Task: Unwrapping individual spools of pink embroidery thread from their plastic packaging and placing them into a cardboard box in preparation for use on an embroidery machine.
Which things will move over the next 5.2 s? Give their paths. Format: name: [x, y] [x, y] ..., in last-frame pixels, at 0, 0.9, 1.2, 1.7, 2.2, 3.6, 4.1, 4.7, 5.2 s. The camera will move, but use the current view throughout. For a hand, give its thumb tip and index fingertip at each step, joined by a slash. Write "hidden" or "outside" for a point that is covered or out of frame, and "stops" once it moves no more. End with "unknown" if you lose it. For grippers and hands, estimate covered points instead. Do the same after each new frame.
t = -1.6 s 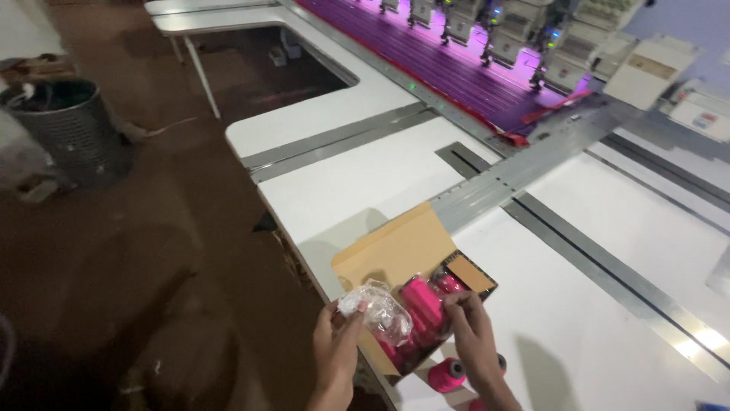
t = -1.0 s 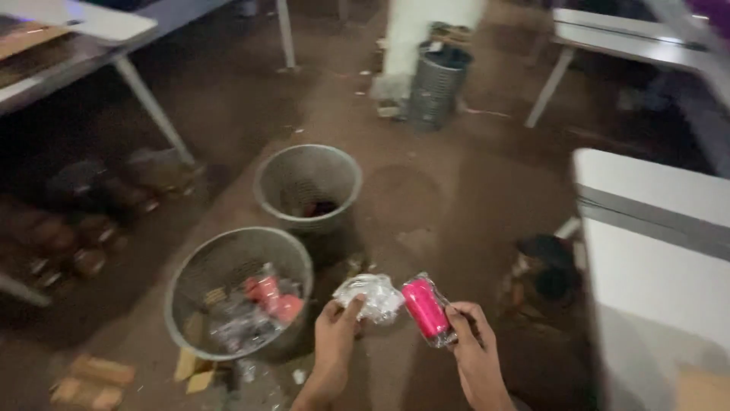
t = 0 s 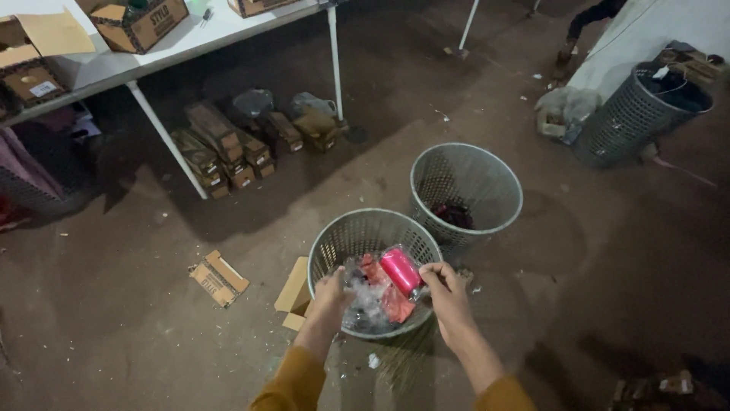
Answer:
pink thread spool: [400, 271] outside outside outside outside outside outside outside outside
left hand: [348, 287]/[339, 272] [653, 410]/outside outside outside outside outside outside outside outside
right hand: [422, 272]/[419, 274] outside outside outside outside outside outside outside outside

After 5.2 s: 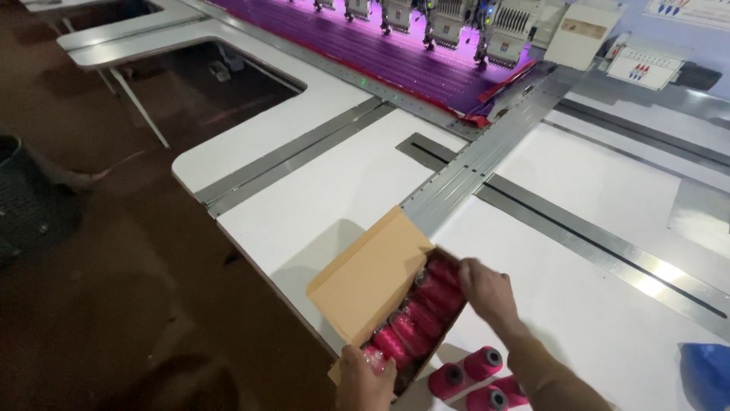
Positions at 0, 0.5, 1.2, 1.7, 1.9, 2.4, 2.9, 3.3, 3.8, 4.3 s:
bunch of clear plastic wrappers: [374, 363] [348, 348] [343, 362] outside outside outside outside outside outside outside
pink thread spool: hidden [441, 309] [435, 311] [434, 363] [449, 401] outside outside outside outside outside
left hand: [391, 360]/[362, 358] [355, 348]/[342, 338] [348, 344]/[338, 337] [413, 351]/[413, 347] [438, 376]/[441, 370] [449, 399]/[444, 378] [430, 401]/[440, 403] [417, 390]/[430, 386] [405, 387]/[415, 387] [393, 388]/[403, 385]
right hand: [466, 264]/[464, 272] [485, 293]/[478, 287] [447, 306]/[444, 314] [458, 356]/[451, 355] [469, 379]/[452, 374] [471, 399]/[450, 388] [471, 408]/outside outside/[472, 385] outside outside

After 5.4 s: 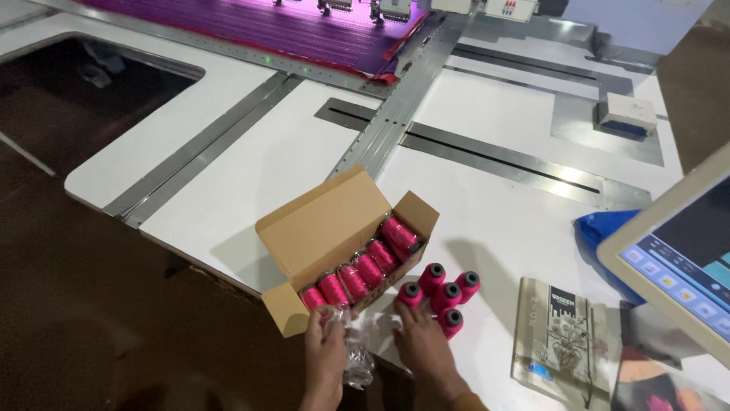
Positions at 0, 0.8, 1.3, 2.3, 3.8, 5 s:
bunch of clear plastic wrappers: [355, 352] [340, 347] [338, 351] [351, 372] [328, 355] [375, 355]
pink thread spool: [399, 234] [396, 233] [383, 245] [390, 337] [389, 337] [422, 325]
left hand: [341, 320]/[344, 313] [333, 317]/[341, 307] [333, 326]/[340, 325] [347, 330]/[362, 329] [366, 318]/[369, 321] [359, 328]/[353, 327]
right hand: [393, 333]/[396, 301] [407, 237]/[410, 247] [403, 249]/[401, 244] [395, 330]/[388, 313] [405, 310]/[389, 312] [439, 326]/[438, 301]

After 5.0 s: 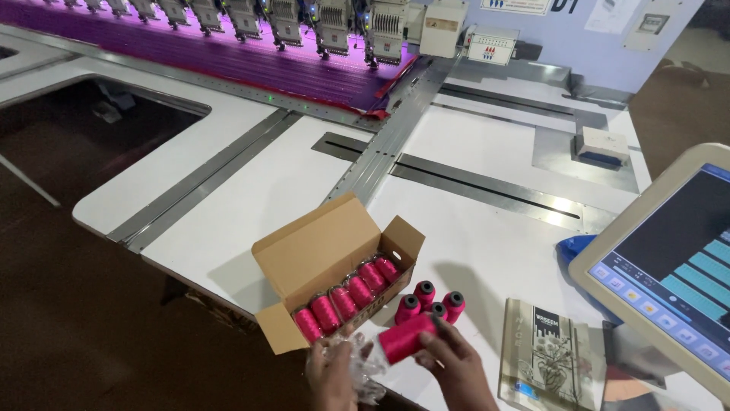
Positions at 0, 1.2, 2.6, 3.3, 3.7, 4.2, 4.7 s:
bunch of clear plastic wrappers: [363, 368] [326, 377] [337, 362] [352, 384] [309, 377] [357, 397] [364, 400]
pink thread spool: [407, 338] [425, 326] stops
pink thread spool: [343, 301] [343, 301] [350, 317] [368, 341] [369, 369] [370, 356] [385, 357]
left hand: [347, 341]/[342, 341] [305, 344]/[301, 342] [327, 305]/[337, 296] [351, 325]/[362, 313] [345, 337]/[356, 328] [344, 325]/[357, 329] [369, 342]/[349, 340]
right hand: [422, 337]/[423, 315] [377, 337]/[376, 333] [358, 293]/[351, 285] [378, 314]/[367, 331] [383, 324]/[371, 343] [359, 354]/[367, 330] [366, 355]/[378, 328]

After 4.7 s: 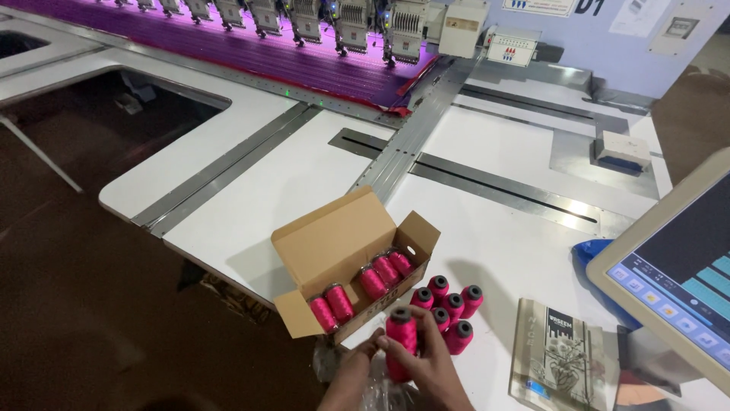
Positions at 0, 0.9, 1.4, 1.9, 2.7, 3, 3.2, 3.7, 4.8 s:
bunch of clear plastic wrappers: [376, 386] [345, 358] [338, 353] [347, 356] [356, 365] [360, 366] [370, 370] [379, 376] hidden
pink thread spool: [400, 342] [417, 334] stops
pink thread spool: [372, 282] [372, 282] [372, 280] [370, 277] [382, 310] [389, 310] [387, 322] [397, 345] [394, 353]
left hand: [383, 330]/[363, 329] [326, 320]/[338, 329] [343, 337]/[334, 323] [334, 350]/[352, 338] [381, 318]/[368, 294] [361, 312]/[365, 310] [367, 315]/[369, 314] [385, 325]/[384, 312] [371, 330]/[378, 326]
right hand: [382, 341]/[393, 316] [421, 349]/[414, 321] [380, 281]/[383, 288] [377, 275]/[378, 281] [398, 300]/[399, 279] [400, 315]/[400, 289] [393, 338]/[390, 315] [405, 320]/[397, 321] [410, 327]/[397, 330]

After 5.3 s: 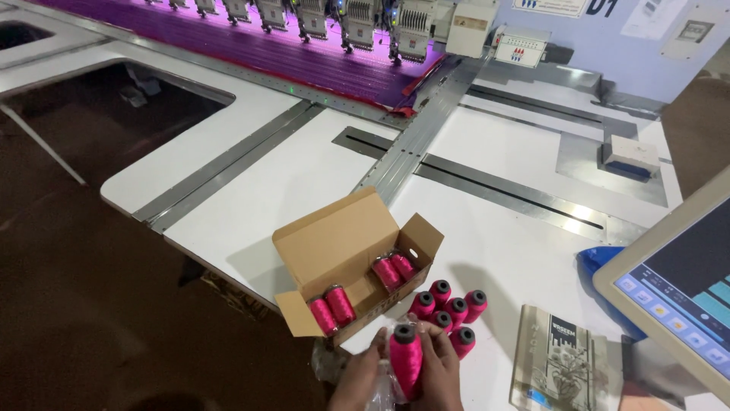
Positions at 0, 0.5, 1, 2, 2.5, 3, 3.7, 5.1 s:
bunch of clear plastic wrappers: [382, 390] [369, 378] [373, 390] [390, 402] [419, 373] [396, 363] [312, 363] outside
pink thread spool: [461, 341] [461, 341] [461, 341] [461, 341] [476, 332] [484, 323] [484, 323] hidden
pink thread spool: [420, 341] [420, 341] [420, 341] [420, 341] [436, 323] [438, 313] [438, 313] hidden
pink thread spool: [405, 360] [392, 351] [401, 360] [450, 371] [455, 341] [462, 328] [462, 328] hidden
pink thread spool: [339, 305] [339, 305] [339, 305] [339, 305] [339, 305] [339, 305] [340, 301] outside
left hand: [385, 329]/[400, 348] [366, 341]/[373, 347] [360, 348]/[369, 356] [412, 375]/[409, 356] [430, 340]/[428, 326] [394, 317]/[406, 313] [283, 330]/[292, 326] outside
right hand: [421, 328]/[418, 327] [394, 350]/[397, 327] [402, 374]/[415, 341] [446, 386]/[466, 358] [449, 356]/[466, 354] [426, 348]/[435, 358] [340, 308]/[356, 304] outside

